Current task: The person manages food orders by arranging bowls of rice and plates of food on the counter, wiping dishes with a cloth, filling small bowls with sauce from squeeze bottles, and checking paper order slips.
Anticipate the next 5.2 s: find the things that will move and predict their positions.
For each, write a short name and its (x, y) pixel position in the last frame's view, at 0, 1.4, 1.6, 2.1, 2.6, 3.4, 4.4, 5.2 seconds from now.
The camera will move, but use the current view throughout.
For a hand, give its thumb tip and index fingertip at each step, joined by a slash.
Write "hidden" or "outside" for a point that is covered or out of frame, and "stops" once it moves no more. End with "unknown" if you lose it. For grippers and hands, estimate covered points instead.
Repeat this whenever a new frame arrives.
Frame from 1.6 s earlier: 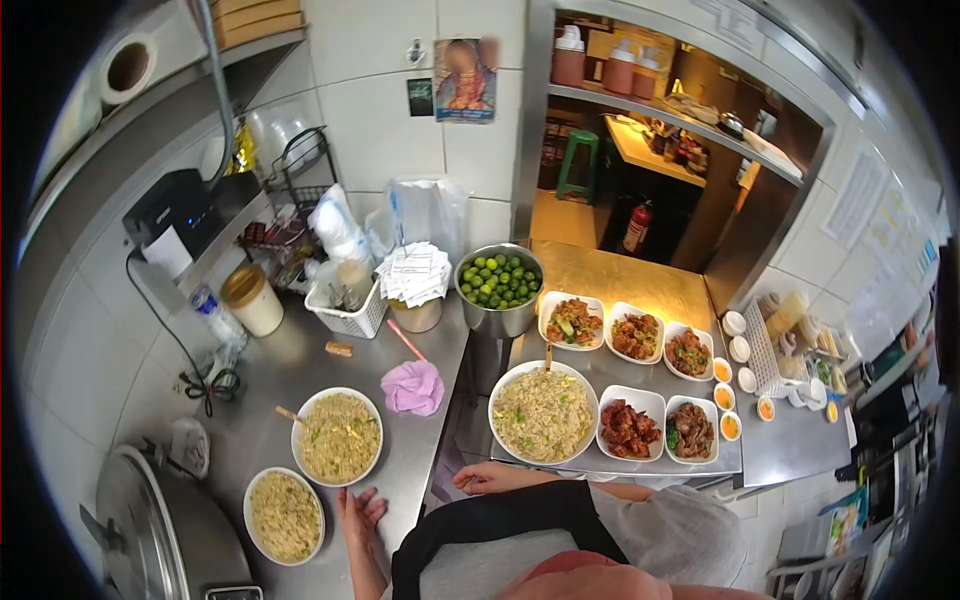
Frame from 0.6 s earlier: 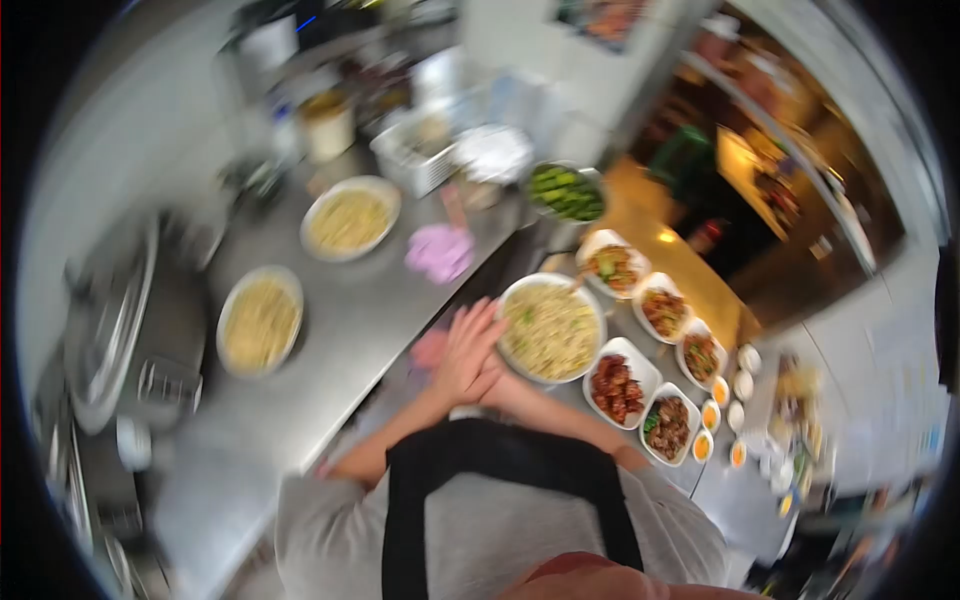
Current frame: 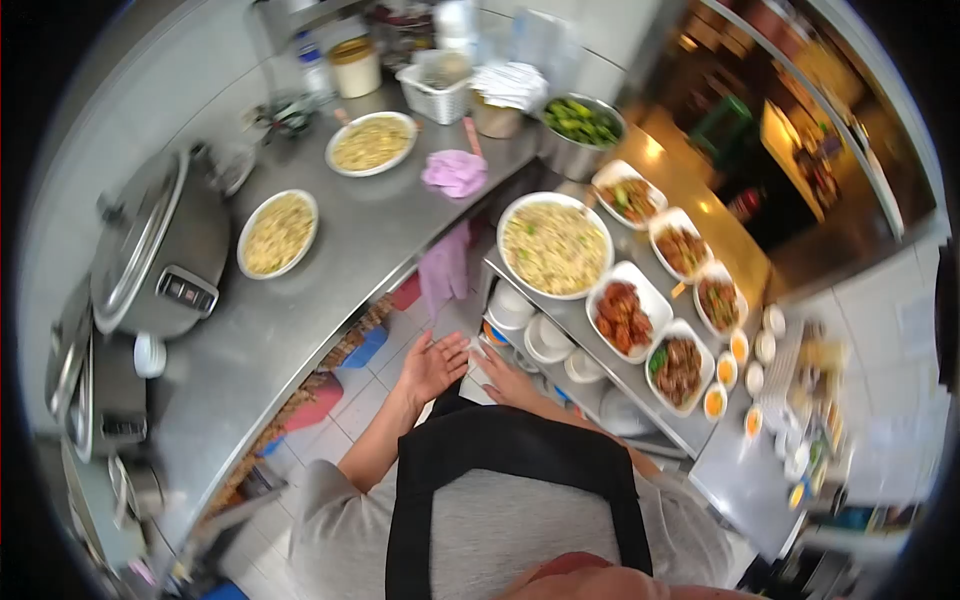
white dish of stir-fry with green vegetables: (629, 195) (648, 185) stops
white dish of stir-fried chicken: (679, 246) (697, 226) stops
white dish of stir-fried meat with scallions: (718, 301) (718, 301) (718, 301) (721, 298) (733, 279) stops
left hand: (435, 330)/(465, 336) (615, 178)/(619, 182) (617, 173)/(614, 185) (582, 178)/(582, 171) (323, 435)/(323, 430) (245, 483)/(247, 477) (336, 472)/(331, 468) (505, 330)/(495, 308)
right hand: (483, 390)/(483, 361) (694, 255)/(694, 252) (731, 263)/(732, 257) (744, 290)/(748, 289) (765, 250)/(763, 261) (500, 436)/(485, 403) (431, 448)/(418, 428) (639, 198)/(647, 189)

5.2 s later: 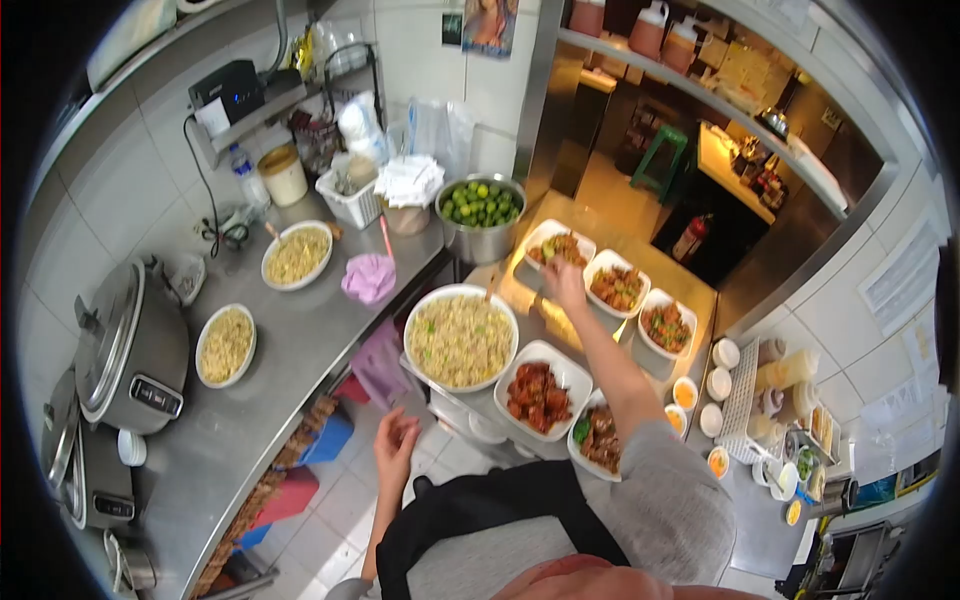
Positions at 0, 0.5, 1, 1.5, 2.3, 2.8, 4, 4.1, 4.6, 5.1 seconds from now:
paper order slip: hidden outside outside outside (312, 89) (297, 325) (302, 322) (303, 323) (310, 322) (363, 169)
left hand: (413, 427)/(401, 408) (332, 328)/(325, 317) (326, 310)/(321, 302) (327, 312)/(321, 305) (304, 297)/(308, 288) (306, 340)/(300, 324) (317, 349)/(301, 329) (316, 347)/(301, 329) (318, 339)/(306, 320) (370, 186)/(345, 150)
right hand: (542, 272)/(550, 259) (578, 52)/(582, 40) outside outside (378, 101)/(365, 96) (331, 341)/(319, 334) (338, 320)/(329, 317) (331, 318)/(320, 314) (342, 297)/(340, 289) (566, 372)/(570, 358)

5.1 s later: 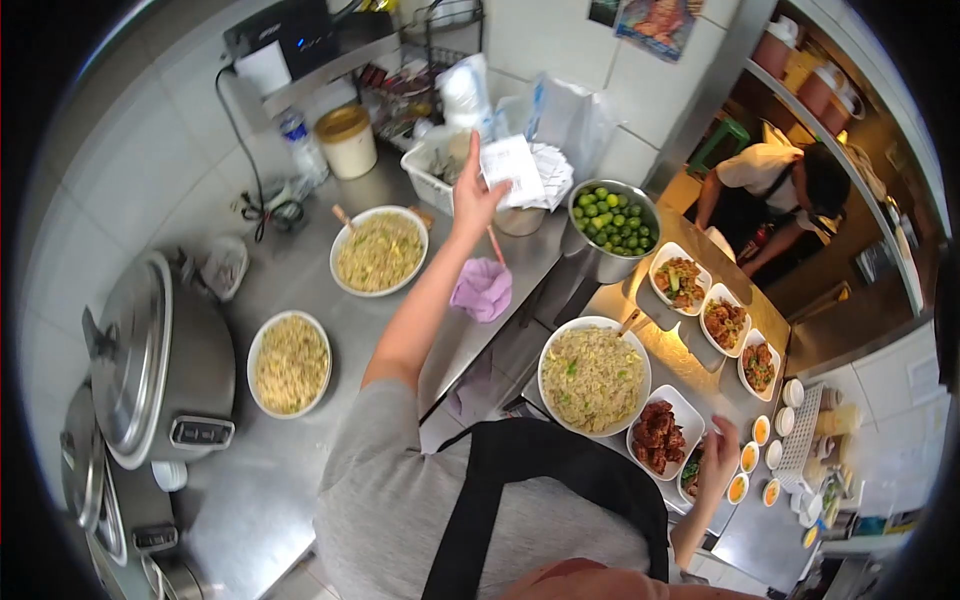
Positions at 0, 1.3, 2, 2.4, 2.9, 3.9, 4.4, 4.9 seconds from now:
paper order slip: (510, 169) (541, 172) (531, 173) stops
left hand: (508, 188)/(475, 134) (528, 172)/(526, 154) (544, 348)/(548, 351) (472, 346)/(462, 331) (460, 358)/(451, 343) stops
right hand: (708, 433)/(712, 420) (729, 475)/(737, 465) (737, 483)/(732, 485) (857, 281)/(860, 263) unknown

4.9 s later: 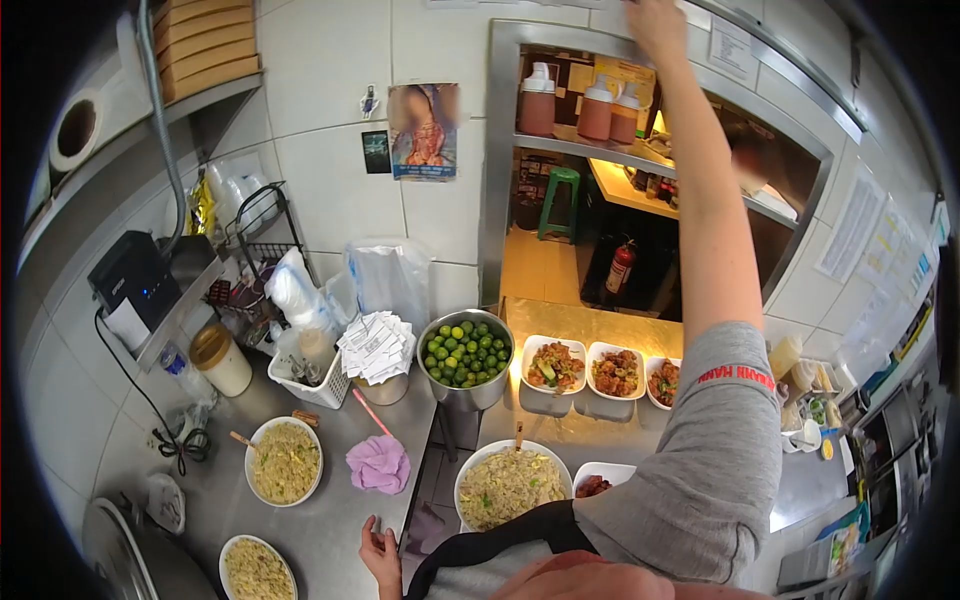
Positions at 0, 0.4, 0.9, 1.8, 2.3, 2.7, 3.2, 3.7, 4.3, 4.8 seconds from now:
paper order slip: (732, 49) (719, 27) outside hidden hidden hidden hidden hidden hidden hidden
stack of small white bowls: hidden hidden hidden hidden hidden hidden (734, 478) (727, 469) (712, 488) (751, 533)
left hand: (390, 532)/(375, 519) (389, 530)/(374, 518) (388, 531)/(373, 518) (382, 533)/(371, 519) (595, 568)/(591, 548) (717, 590)/(716, 585) (718, 502)/(723, 485) (726, 475)/(730, 454) (717, 481)/(712, 472) (746, 524)/(738, 517)
right hand: (640, 4)/outside (704, 41)/(706, 30) outside (696, 173)/(695, 128) (833, 481)/(841, 467) (737, 592)/(736, 587) outside outside (712, 577)/(720, 570) (758, 529)/(759, 523)

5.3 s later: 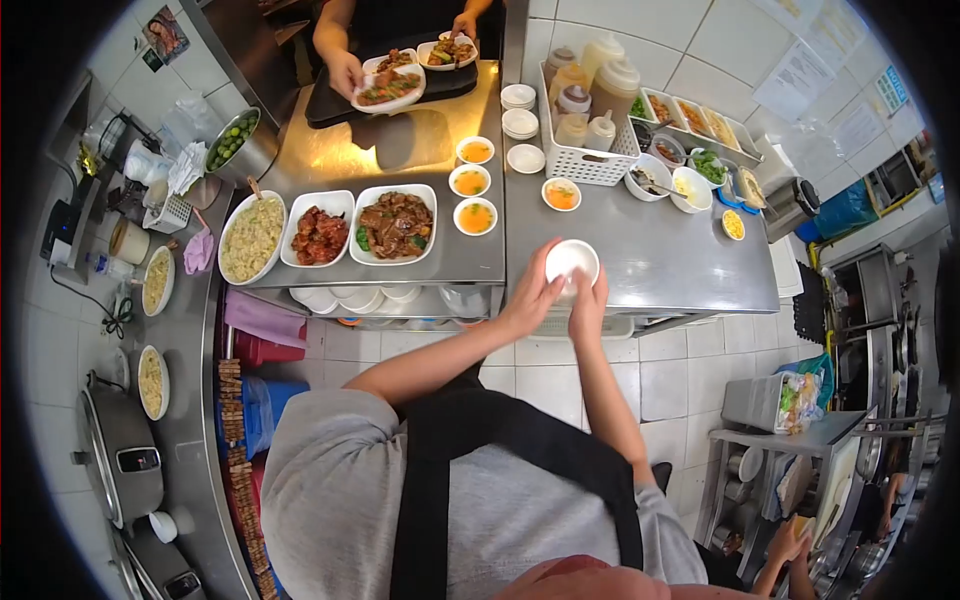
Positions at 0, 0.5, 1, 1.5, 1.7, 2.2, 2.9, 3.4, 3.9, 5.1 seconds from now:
stack of small white bowls: (571, 265) (580, 247) (567, 236) (564, 222) (574, 226) (558, 211) (511, 103) (508, 101) hidden hidden
small white sauce bowl: hidden hidden hidden hidden hidden hidden hidden (518, 112) (515, 194) (514, 194)
short stack of white sauce dishes: (525, 157) (529, 156) (523, 88) (519, 82) (519, 82) (519, 82) hidden hidden hidden hidden
left hand: (565, 282)/(557, 245) (521, 176)/(526, 146) (530, 106)/(515, 81) (533, 226)/(543, 189) (556, 270)/(565, 215) (525, 161)/(524, 124) (528, 90)/(533, 69) (522, 72)/(519, 71) (530, 150)/(528, 145) (325, 161)/(327, 129)
right hand: (582, 275)/(582, 261) (593, 241)/(616, 224) (560, 263)/(574, 217) (550, 245)/(574, 207) (570, 233)/(589, 206) (550, 229)/(566, 189) (513, 115)/(518, 103) (512, 123)/(513, 116) (530, 191)/(534, 169) (528, 162)/(531, 132)

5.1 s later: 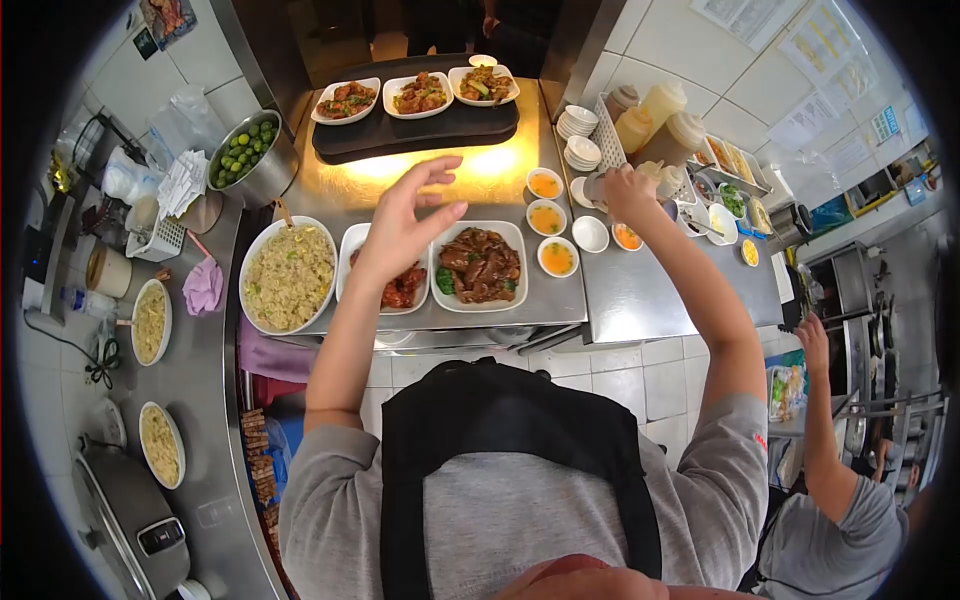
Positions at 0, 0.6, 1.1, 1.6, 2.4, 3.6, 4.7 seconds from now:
dark sauce bottle: (603, 189) (603, 181) (601, 190) (611, 224) (613, 226) (619, 227) hidden
left hand: (467, 206)/(459, 162) (352, 249)/(347, 218) (356, 248)/(353, 219) (369, 254)/(369, 226) (365, 259)/(363, 233) (388, 260)/(387, 233) (180, 371)/(162, 389)
right hand: (614, 208)/(617, 177) (601, 177)/(607, 167) (615, 209)/(612, 187) (632, 242)/(625, 213) (622, 222)/(621, 211) (630, 234)/(630, 216) (584, 205)/(598, 166)

